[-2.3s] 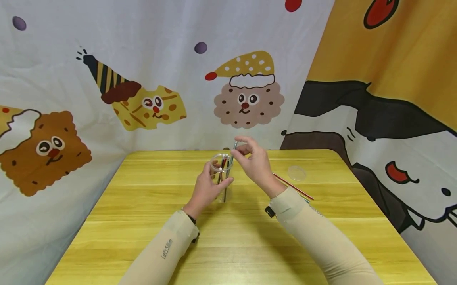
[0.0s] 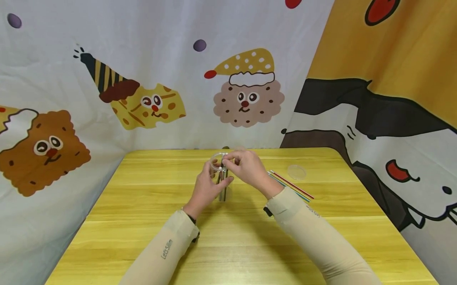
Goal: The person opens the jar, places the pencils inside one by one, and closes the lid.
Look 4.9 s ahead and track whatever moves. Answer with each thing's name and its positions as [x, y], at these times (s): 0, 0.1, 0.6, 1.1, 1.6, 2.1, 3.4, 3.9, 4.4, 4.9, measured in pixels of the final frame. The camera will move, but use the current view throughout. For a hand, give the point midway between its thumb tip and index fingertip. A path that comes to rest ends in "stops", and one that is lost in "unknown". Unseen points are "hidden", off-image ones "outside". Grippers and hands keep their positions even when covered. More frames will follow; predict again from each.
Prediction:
dark blue pencil: [281, 186] [281, 186] [281, 186] [281, 186] [281, 186] [281, 186] [274, 189] [277, 196] [264, 162] [252, 142]
right hand: [224, 161] [224, 161] [227, 159] [227, 160] [248, 156] [283, 180] [273, 188] [268, 187] [265, 141] [260, 123]

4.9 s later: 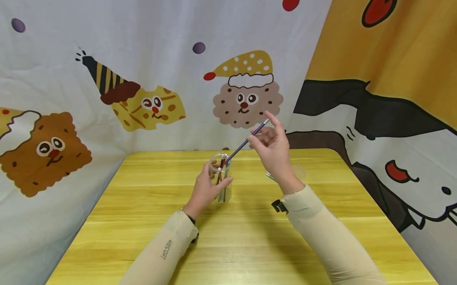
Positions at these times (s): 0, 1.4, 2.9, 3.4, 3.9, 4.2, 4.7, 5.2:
dark blue pencil: [246, 141] [228, 164] [224, 177] stops
right hand: [258, 124] [231, 145] [226, 158] [226, 160] [224, 162] [224, 162] [225, 159] [229, 157]

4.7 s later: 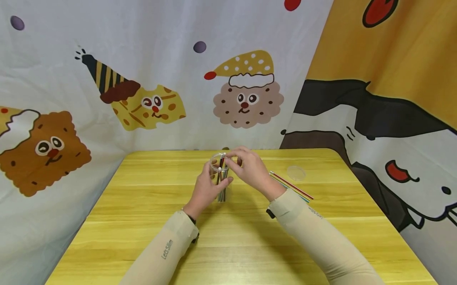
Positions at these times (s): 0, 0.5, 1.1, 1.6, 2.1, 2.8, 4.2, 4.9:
teal pencil: [288, 188] [288, 188] [288, 188] [288, 188] [288, 188] [266, 185] [270, 184] [255, 158]
right hand: [226, 159] [230, 157] [278, 173] [280, 184] [281, 185] [276, 187] [262, 168] [261, 136]

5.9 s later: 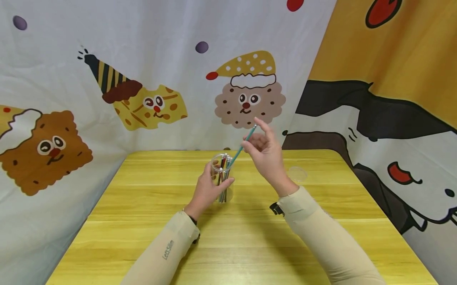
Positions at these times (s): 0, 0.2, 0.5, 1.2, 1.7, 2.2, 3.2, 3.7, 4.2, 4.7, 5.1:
teal pencil: [241, 149] [237, 153] [233, 158] [230, 165] [228, 168] [224, 176] [223, 179] [223, 179] hidden hidden hidden
right hand: [249, 130] [242, 135] [237, 141] [232, 148] [228, 151] [225, 156] [225, 163] [225, 163] [243, 154] [278, 165] [286, 183]

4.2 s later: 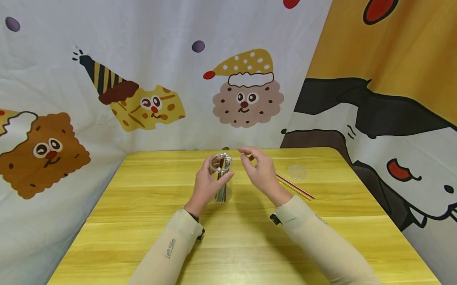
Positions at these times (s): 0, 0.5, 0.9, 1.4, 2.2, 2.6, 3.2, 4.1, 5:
yellow pencil: [291, 188] [291, 188] [291, 188] [291, 188] [270, 182] [268, 190] [280, 203] [256, 146] [235, 153]
right hand: [241, 154] [277, 164] [285, 182] [280, 182] [278, 182] [271, 189] [265, 186] [274, 127] [245, 134]

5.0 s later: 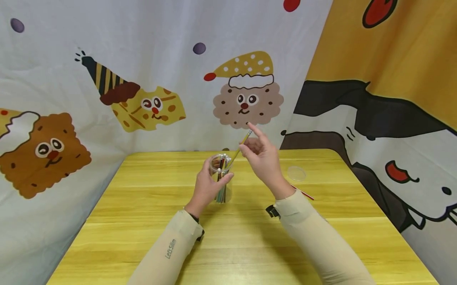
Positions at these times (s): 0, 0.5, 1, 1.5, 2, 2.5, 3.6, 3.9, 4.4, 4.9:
yellow pencil: [237, 154] [232, 160] [230, 163] [229, 164] [228, 165] [226, 167] [223, 177] stops
right hand: [245, 135] [238, 143] [236, 145] [234, 147] [232, 148] [230, 151] [226, 160] stops

